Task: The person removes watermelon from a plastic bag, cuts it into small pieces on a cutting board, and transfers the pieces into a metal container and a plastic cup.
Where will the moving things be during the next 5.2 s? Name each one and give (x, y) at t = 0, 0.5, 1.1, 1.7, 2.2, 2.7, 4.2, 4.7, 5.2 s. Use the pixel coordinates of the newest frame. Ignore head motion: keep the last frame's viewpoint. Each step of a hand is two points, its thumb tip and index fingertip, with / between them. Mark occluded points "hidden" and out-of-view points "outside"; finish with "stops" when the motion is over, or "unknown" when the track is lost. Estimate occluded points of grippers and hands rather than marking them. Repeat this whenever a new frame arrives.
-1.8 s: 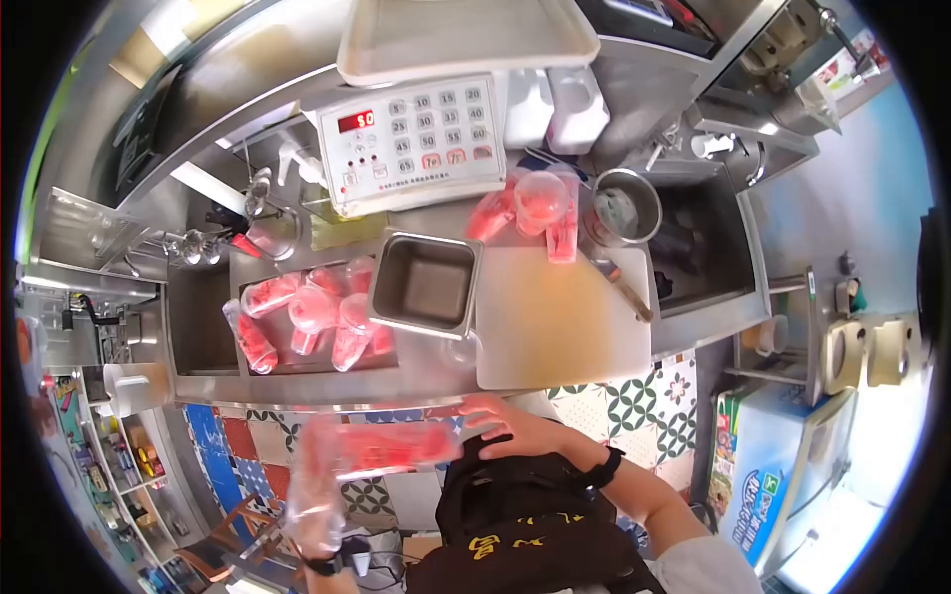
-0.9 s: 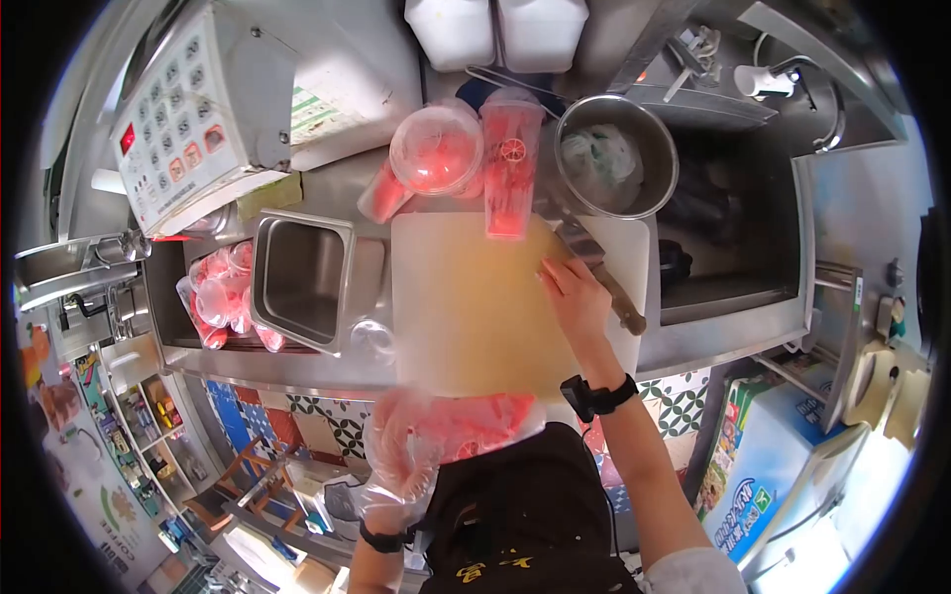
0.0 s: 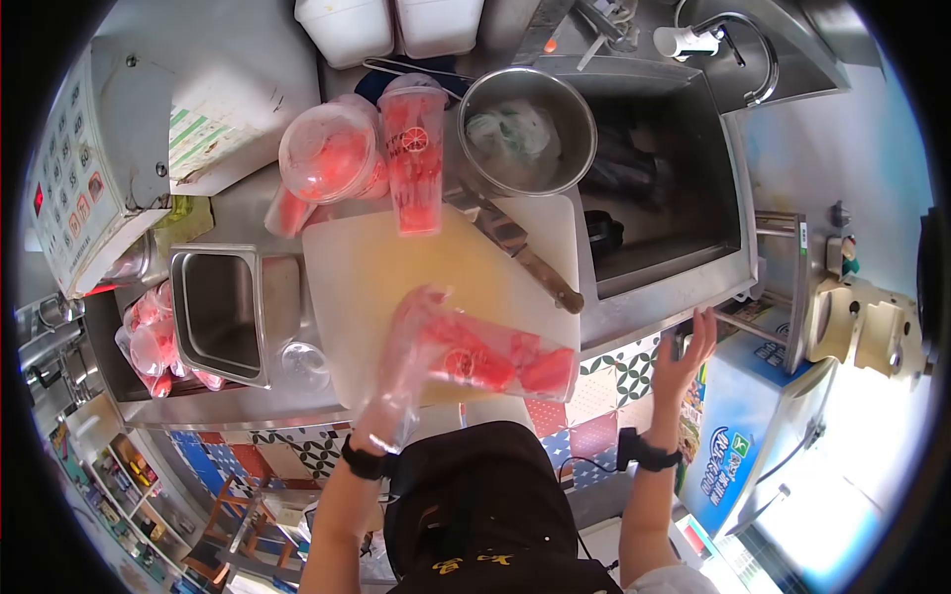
tall clear plastic cup with red logo: (498, 359) (513, 332) (454, 338) (539, 302) (598, 304) (580, 288) (415, 48) stops
long kitchen knife: (513, 242) (513, 242) (513, 242) (513, 242) (513, 242) (513, 242) (547, 270) (481, 356) (429, 344)
long watermelon chunk: hidden hidden hidden (365, 248) (394, 260) (395, 270) (409, 271) (342, 293) (371, 335)
pile of watermelon chunks: (505, 361) (513, 333) (441, 336) (410, 309) (412, 311) (410, 312) (421, 312) stops
left hand: (428, 323)/(433, 285) (429, 308)/(441, 263) (349, 329)/(350, 294) (411, 330)/(366, 273) (375, 250)/(375, 235) (398, 305)/(381, 269) (430, 276)/(411, 249) (321, 264)/(353, 264) (333, 295)/(370, 296)
right hand: (671, 337)/(701, 311) (480, 384)/(540, 296) (407, 386)/(440, 312) (544, 333)/(579, 263) (643, 294)/(598, 266) (611, 286)/(581, 260) (575, 361)/(585, 348) (507, 429)/(515, 413) (478, 424)/(483, 422)

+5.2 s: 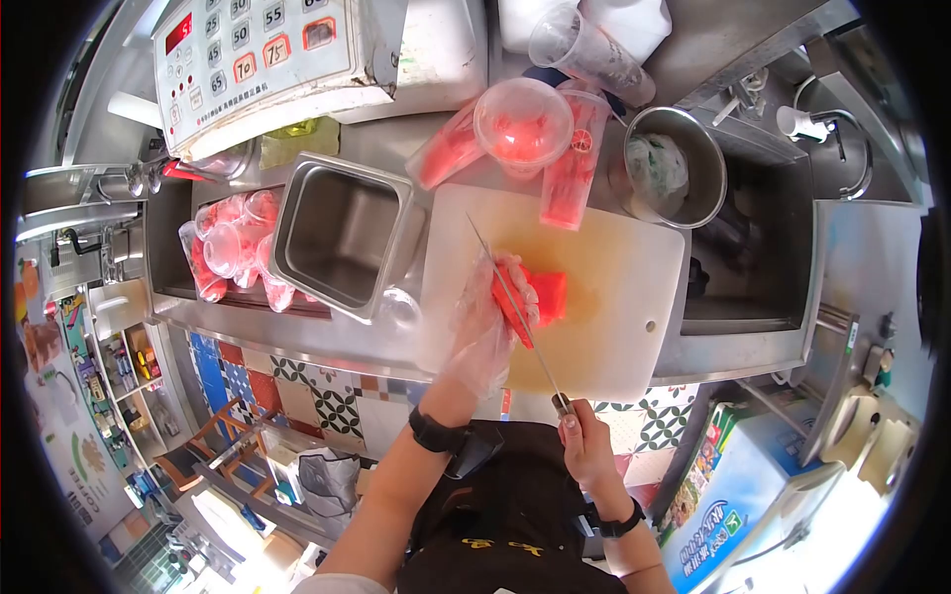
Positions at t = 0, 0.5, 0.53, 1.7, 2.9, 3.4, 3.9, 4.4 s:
long kitchen knife: (528, 330) (533, 324) (534, 325) (616, 339) (622, 346) (619, 342) stops
long watermelon chunk: (513, 300) (531, 302) (533, 303) (638, 325) (631, 307) (636, 308) (632, 313) (627, 313)
left hand: (484, 252)/(518, 264) (499, 257)/(529, 274) (501, 257)/(532, 276) (631, 287)/(650, 292) (606, 323)/(619, 261) (614, 306)/(639, 270) (609, 312)/(626, 288) (610, 313)/(618, 284)
right hand: (564, 413)/(563, 414) (566, 414)/(572, 414) (567, 413)/(572, 414) (621, 407)/(599, 419) (618, 410)/(599, 420) (624, 408)/(617, 413) (618, 409)/(614, 413) (616, 411)/(609, 417)

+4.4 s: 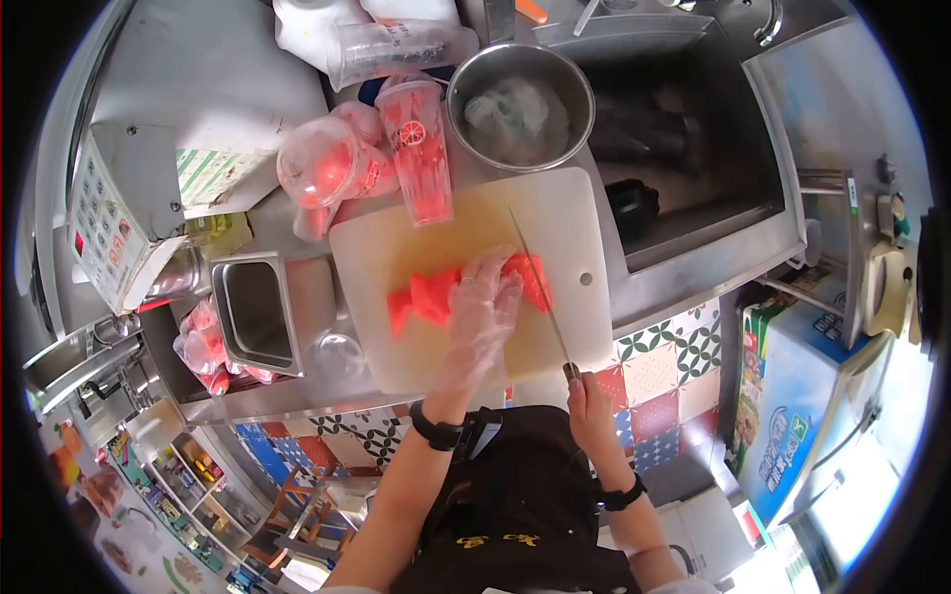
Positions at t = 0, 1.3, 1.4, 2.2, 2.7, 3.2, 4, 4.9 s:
long kitchen knife: (548, 307) (530, 311) (530, 318) (521, 315) (542, 314) (611, 316) (580, 325) (553, 308)
left hand: (516, 286)/(512, 253) (495, 281)/(494, 261) (491, 281)/(490, 262) (491, 281)/(486, 265) (479, 281)/(499, 239) (563, 240)/(565, 222) (511, 288)/(549, 268) (521, 310)/(501, 275)
right hand: (575, 380)/(574, 388) (556, 381)/(556, 388) (553, 380)/(553, 387) (543, 379)/(544, 384) (568, 393)/(563, 403) (612, 380)/(600, 392) (595, 393)/(590, 398) (577, 371)/(579, 377)

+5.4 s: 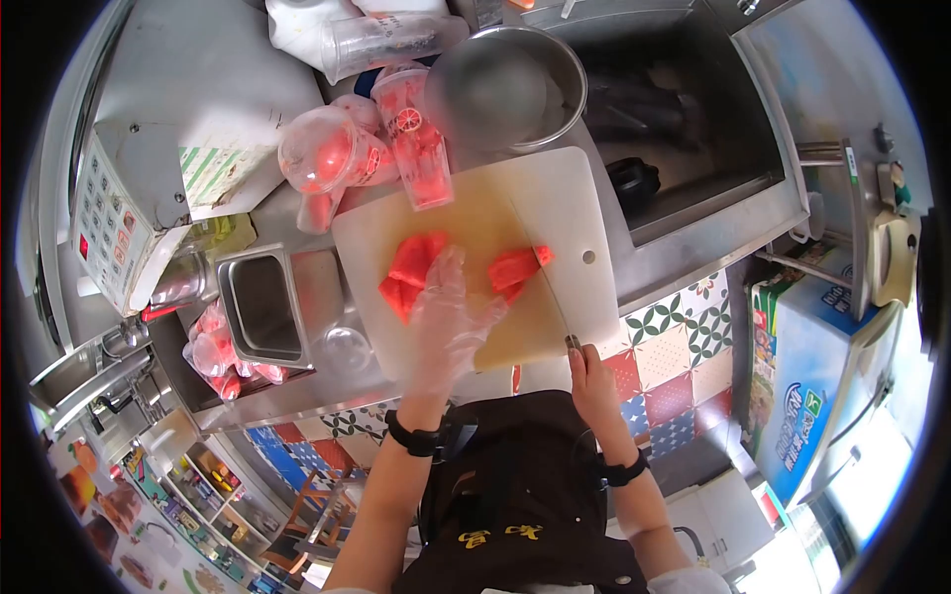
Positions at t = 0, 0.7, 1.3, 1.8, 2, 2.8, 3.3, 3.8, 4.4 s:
long kitchen knife: (548, 287) (529, 296) (522, 298) (514, 311) (513, 310) (529, 309) (539, 291) (536, 329) (495, 341)
long watermelon chunk: (517, 267) (517, 272) (518, 271) (513, 272) (513, 272) (513, 272) (523, 258) (473, 285) (472, 283)
left hand: (504, 305)/(458, 251) (498, 302)/(492, 262) (488, 314)/(485, 271) (493, 333)/(481, 285) (490, 331)/(467, 285) (504, 322)/(463, 273) (536, 246)/(513, 228) (473, 270)/(458, 256) (420, 284)/(429, 258)
right hand: (573, 353)/(578, 359) (552, 367)/(554, 374) (542, 372)/(544, 378) (533, 377)/(536, 384) (531, 377)/(533, 384) (548, 383)/(541, 398) (572, 344)/(569, 362) (578, 362)/(581, 364) (572, 412)/(594, 394)

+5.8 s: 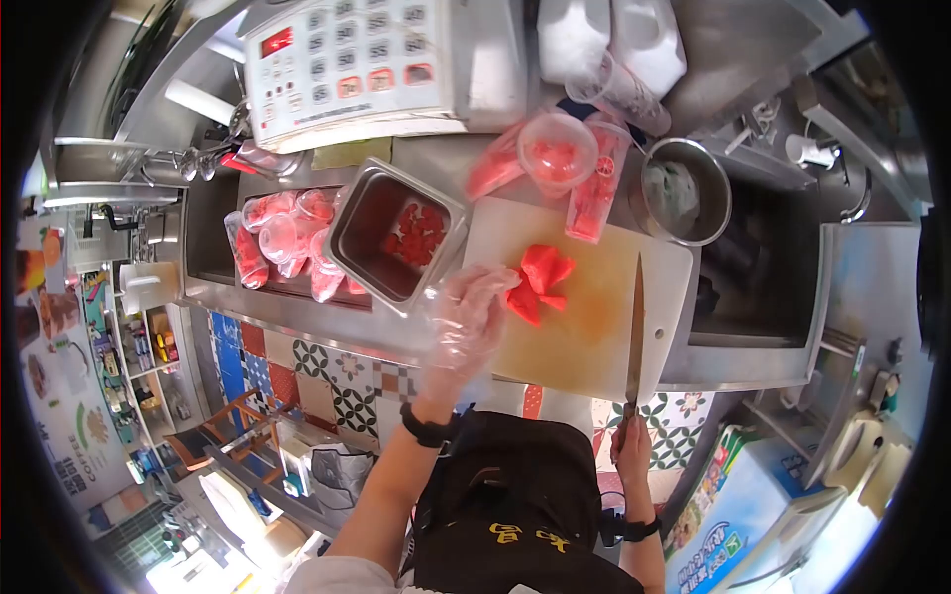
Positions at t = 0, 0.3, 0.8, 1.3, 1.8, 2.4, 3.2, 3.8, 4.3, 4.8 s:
long kitchen knife: (635, 349) (623, 366) (595, 343) (422, 313) (537, 293) (637, 340) (629, 348) (611, 361) (605, 352) (605, 354)
triangular watermelon chunk: (513, 297) (506, 287) (498, 304) (486, 305) (462, 315) (624, 310) (619, 318) (605, 321) stops
left hand: (508, 298)/(506, 277) (513, 297)/(503, 267) (489, 290)/(492, 278) (492, 302)/(484, 285) (435, 286)/(476, 289) (608, 280)/(625, 285) (601, 350)/(600, 315) (598, 352)/(601, 329) stops
right hand: (634, 418)/(619, 430) (623, 413)/(620, 416) (621, 418)/(639, 405) (485, 370)/(465, 399) (555, 397)/(546, 400) (637, 420)/(638, 418) (631, 411)/(632, 416) (625, 422)/(630, 422) (615, 410)/(619, 412) (619, 416)/(621, 419)

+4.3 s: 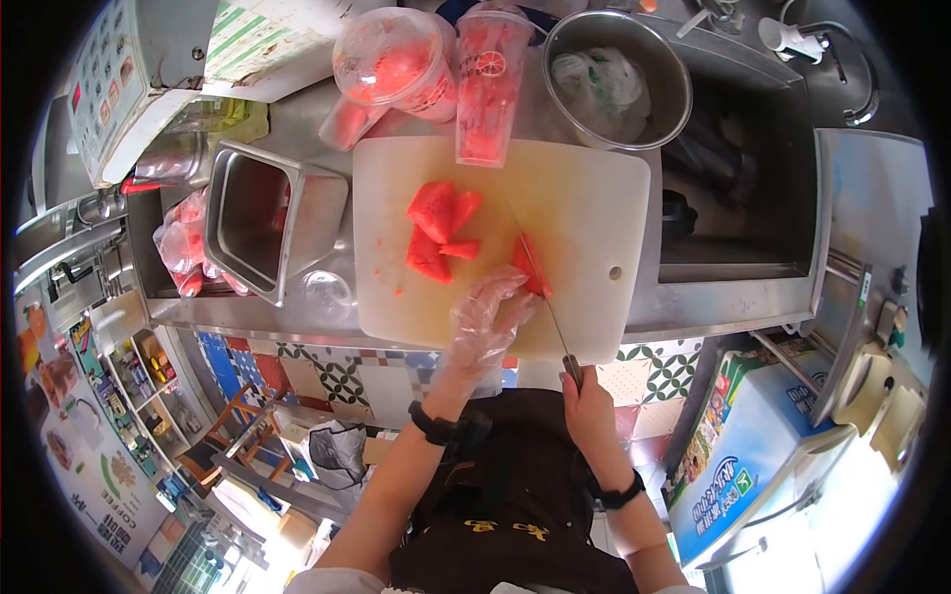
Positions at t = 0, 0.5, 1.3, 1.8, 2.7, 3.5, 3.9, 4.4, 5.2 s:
long kitchen knife: (548, 303) (544, 308) (570, 326) (560, 319) (544, 308) (553, 298) (582, 305) (579, 298) (575, 291)
triangular watermelon chunk: (529, 267) (528, 268) (533, 271) (533, 272) (534, 272) (531, 273) (536, 286) (536, 273) (553, 257)
left hand: (530, 306)/(522, 280) (527, 309)/(522, 278) (536, 309)/(523, 270) (535, 311)/(524, 275) (525, 314)/(518, 286) (516, 313)/(516, 276) (527, 293)/(543, 256) (544, 300)/(529, 246) (544, 279)/(540, 236)
right hand: (567, 376)/(576, 377) (569, 388)/(575, 389) (577, 393)/(586, 391) (569, 386)/(579, 385) (552, 388)/(564, 384) (562, 389)/(564, 386) (591, 385)/(590, 390) (591, 373)/(595, 377) (585, 357)/(588, 361)

